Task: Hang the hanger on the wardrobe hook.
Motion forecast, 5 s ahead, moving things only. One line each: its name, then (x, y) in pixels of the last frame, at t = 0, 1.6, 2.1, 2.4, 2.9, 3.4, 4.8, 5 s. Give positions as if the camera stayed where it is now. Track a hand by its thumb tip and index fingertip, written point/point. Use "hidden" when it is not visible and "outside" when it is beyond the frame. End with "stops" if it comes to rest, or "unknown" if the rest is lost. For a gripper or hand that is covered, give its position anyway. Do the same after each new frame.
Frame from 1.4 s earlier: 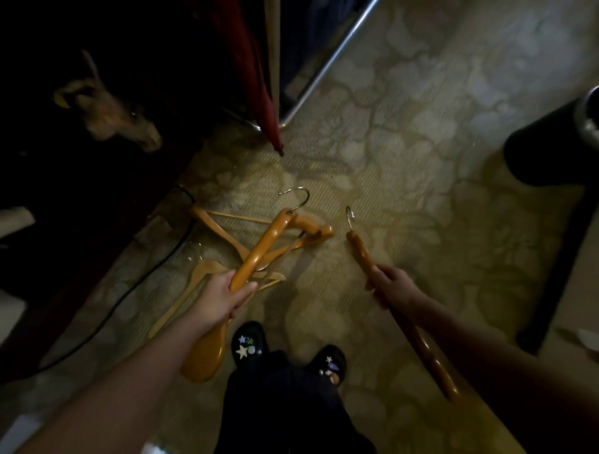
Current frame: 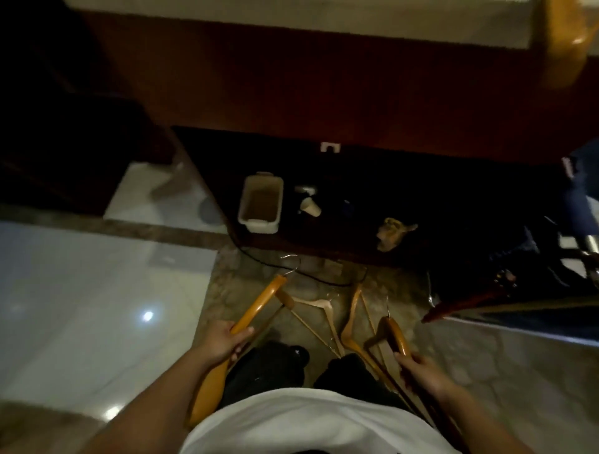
wide-shouldered wooden hanger: (256, 307) outside outside outside outside outside outside outside
glossy notched wooden hanger: (400, 344) (104, 352) (103, 265) (77, 240) outside outside outside outside
left hand: (253, 327)/(244, 341) outside outside/(1, 420) outside outside outside outside outside
right hand: (396, 354)/(392, 361) (111, 357)/(120, 359) (101, 269)/(117, 271) (78, 245)/(86, 247) outside outside outside outside

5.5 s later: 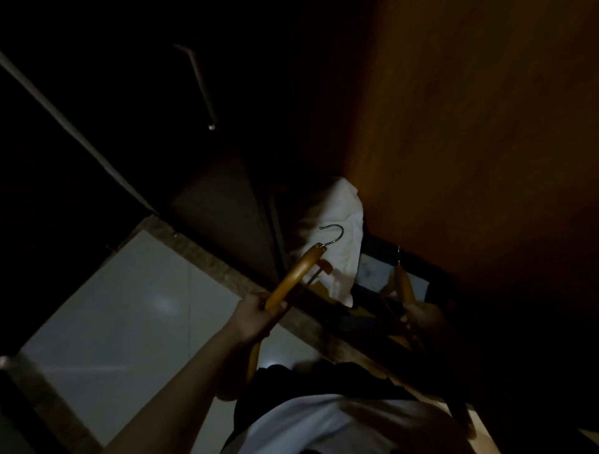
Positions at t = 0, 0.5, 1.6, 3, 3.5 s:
wide-shouldered wooden hanger: (292, 279) (330, 195) outside outside hidden
glossy notched wooden hanger: (396, 320) (402, 238) (380, 53) outside hidden
left hand: (283, 301)/(280, 314) (314, 223)/(310, 226) (344, 96)/(366, 47) outside outside

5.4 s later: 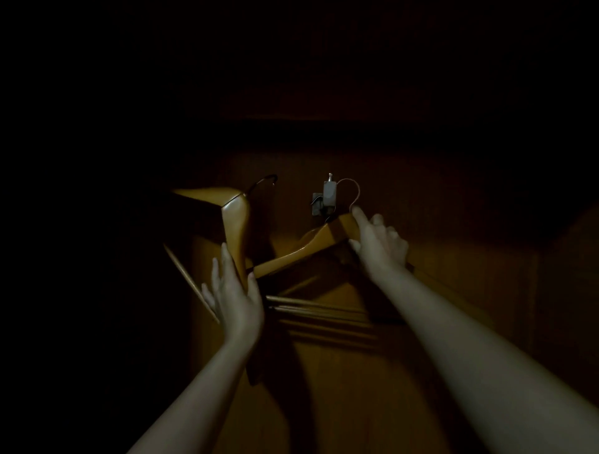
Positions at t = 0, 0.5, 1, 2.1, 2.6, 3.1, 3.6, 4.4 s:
wide-shouldered wooden hanger: (235, 220) (238, 235) (242, 250) outside hidden hidden hidden outside
glossy notched wooden hanger: (337, 232) (328, 238) (320, 244) stops

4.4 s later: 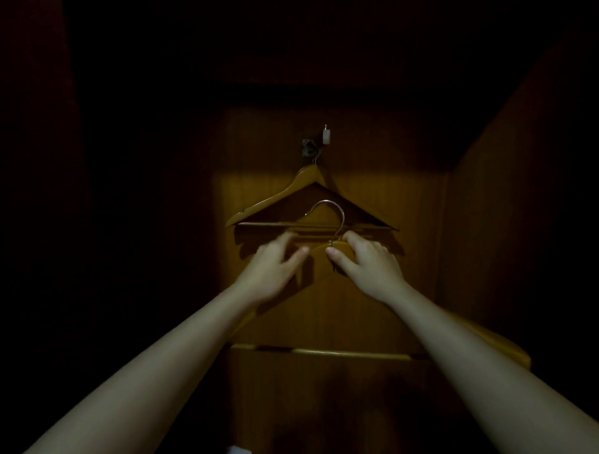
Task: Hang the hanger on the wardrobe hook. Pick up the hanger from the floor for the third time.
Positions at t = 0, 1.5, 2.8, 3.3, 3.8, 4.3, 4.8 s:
wide-shouldered wooden hanger: (323, 260) (315, 173) (315, 180) (315, 180) hidden hidden hidden
left hand: (306, 247)/(303, 231) (304, 181)/(294, 167) (334, 278)/(336, 259) outside outside outside outside
right hand: (326, 248)/(335, 249) (319, 160)/(326, 139) (337, 268)/(334, 252) outside outside unknown

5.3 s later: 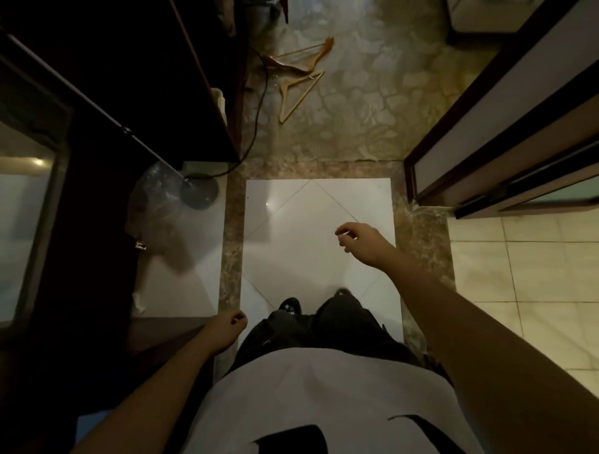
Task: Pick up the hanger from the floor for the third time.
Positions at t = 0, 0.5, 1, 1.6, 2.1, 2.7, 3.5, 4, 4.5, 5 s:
left hand: (244, 319)/(247, 324) (312, 180)/(311, 187) (326, 96)/(328, 100) (296, 8)/(296, 18) outside outside (316, 14)/(310, 23) (310, 60)/(302, 68) (311, 72)/(302, 78) (294, 76)/(287, 81)
right hand: (340, 234)/(335, 233) (431, 209)/(426, 217) (419, 101)/(412, 110) outside outside outside outside/(324, 1) (316, 47)/(310, 49) (313, 68)/(304, 68) (309, 59)/(307, 60)

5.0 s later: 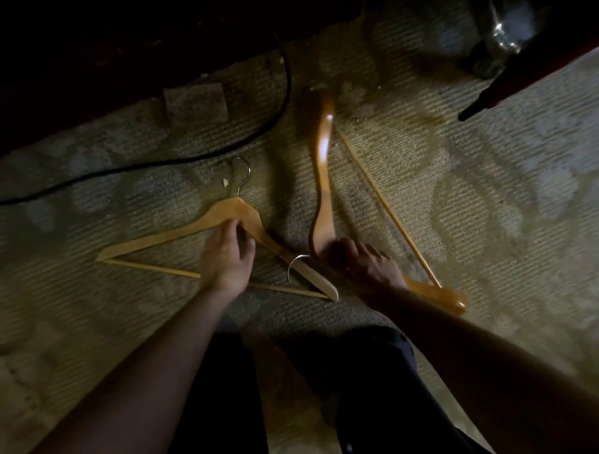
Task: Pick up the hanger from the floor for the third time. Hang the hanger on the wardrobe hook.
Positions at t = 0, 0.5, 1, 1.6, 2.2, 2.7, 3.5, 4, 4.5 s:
thin pale wooden hanger: (231, 212) (235, 217) (261, 267) (56, 349) hidden hidden hidden hidden hidden
thick orange wooden hanger: (327, 239) (340, 207) (352, 213) hidden hidden hidden hidden hidden hidden
left hand: (251, 237)/(236, 216) (231, 230)/(215, 199) (258, 281)/(249, 269) unknown
right hand: (328, 262)/(337, 243) (329, 234)/(344, 229) (341, 253)/(355, 240) unknown

